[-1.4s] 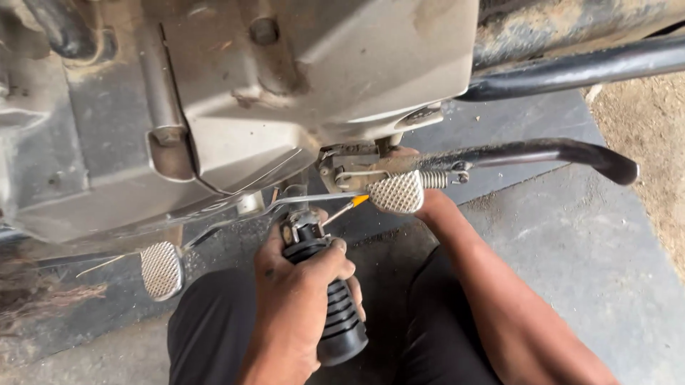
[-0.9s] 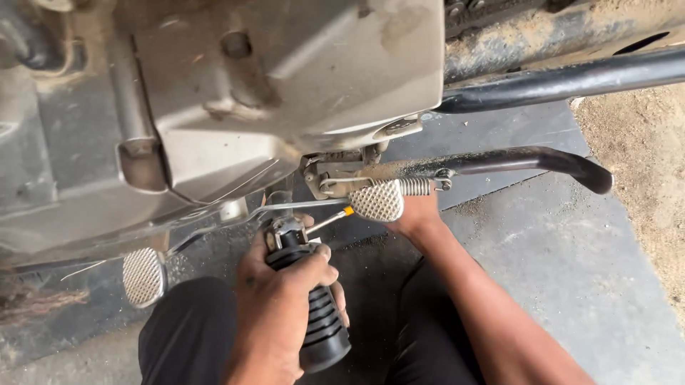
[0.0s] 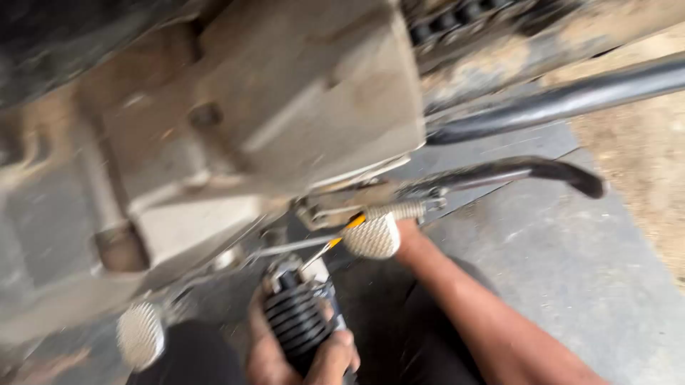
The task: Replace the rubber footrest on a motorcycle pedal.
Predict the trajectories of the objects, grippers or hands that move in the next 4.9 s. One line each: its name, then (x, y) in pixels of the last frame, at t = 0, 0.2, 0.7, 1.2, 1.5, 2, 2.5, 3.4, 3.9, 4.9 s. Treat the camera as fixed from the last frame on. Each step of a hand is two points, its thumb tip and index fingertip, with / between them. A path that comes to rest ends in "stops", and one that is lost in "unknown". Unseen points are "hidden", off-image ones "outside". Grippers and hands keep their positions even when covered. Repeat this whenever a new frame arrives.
black ribbed rubber footrest: (301, 329) (298, 331) (301, 321) (313, 270) (317, 262) (326, 262) (327, 266) (359, 262) (366, 264) (373, 271)
screwdriver with yellow shaft: (354, 222) (331, 247) (370, 267) (353, 253) (353, 253) (373, 246) (366, 222) hidden hidden (419, 239)
left hand: (336, 339)/(272, 276) (335, 341)/(271, 271) (333, 338)/(268, 274) (321, 339)/(255, 285) (317, 352)/(253, 294) (318, 359)/(254, 299) (310, 364)/(270, 312) (313, 340)/(322, 300) (302, 330)/(306, 298) (293, 346)/(305, 322)
right hand: (348, 231)/(350, 214) (344, 239)/(346, 221) (380, 281)/(393, 260) (365, 266)/(384, 257) (360, 268)/(382, 262) (362, 261)/(380, 257) (356, 234)/(374, 227) (366, 244)/(365, 233) (376, 227)/(378, 219) (416, 253)/(438, 253)

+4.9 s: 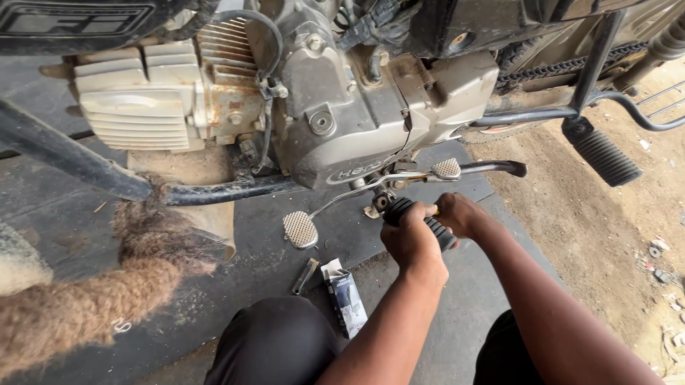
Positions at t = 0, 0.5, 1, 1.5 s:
left hand: (428, 206)/(421, 207) (432, 206)/(424, 209) (430, 206)/(424, 208) (330, 226)/(361, 247)
right hand: (437, 219)/(448, 221) (428, 217)/(418, 210) (433, 239)/(432, 224) (425, 228)/(423, 233)

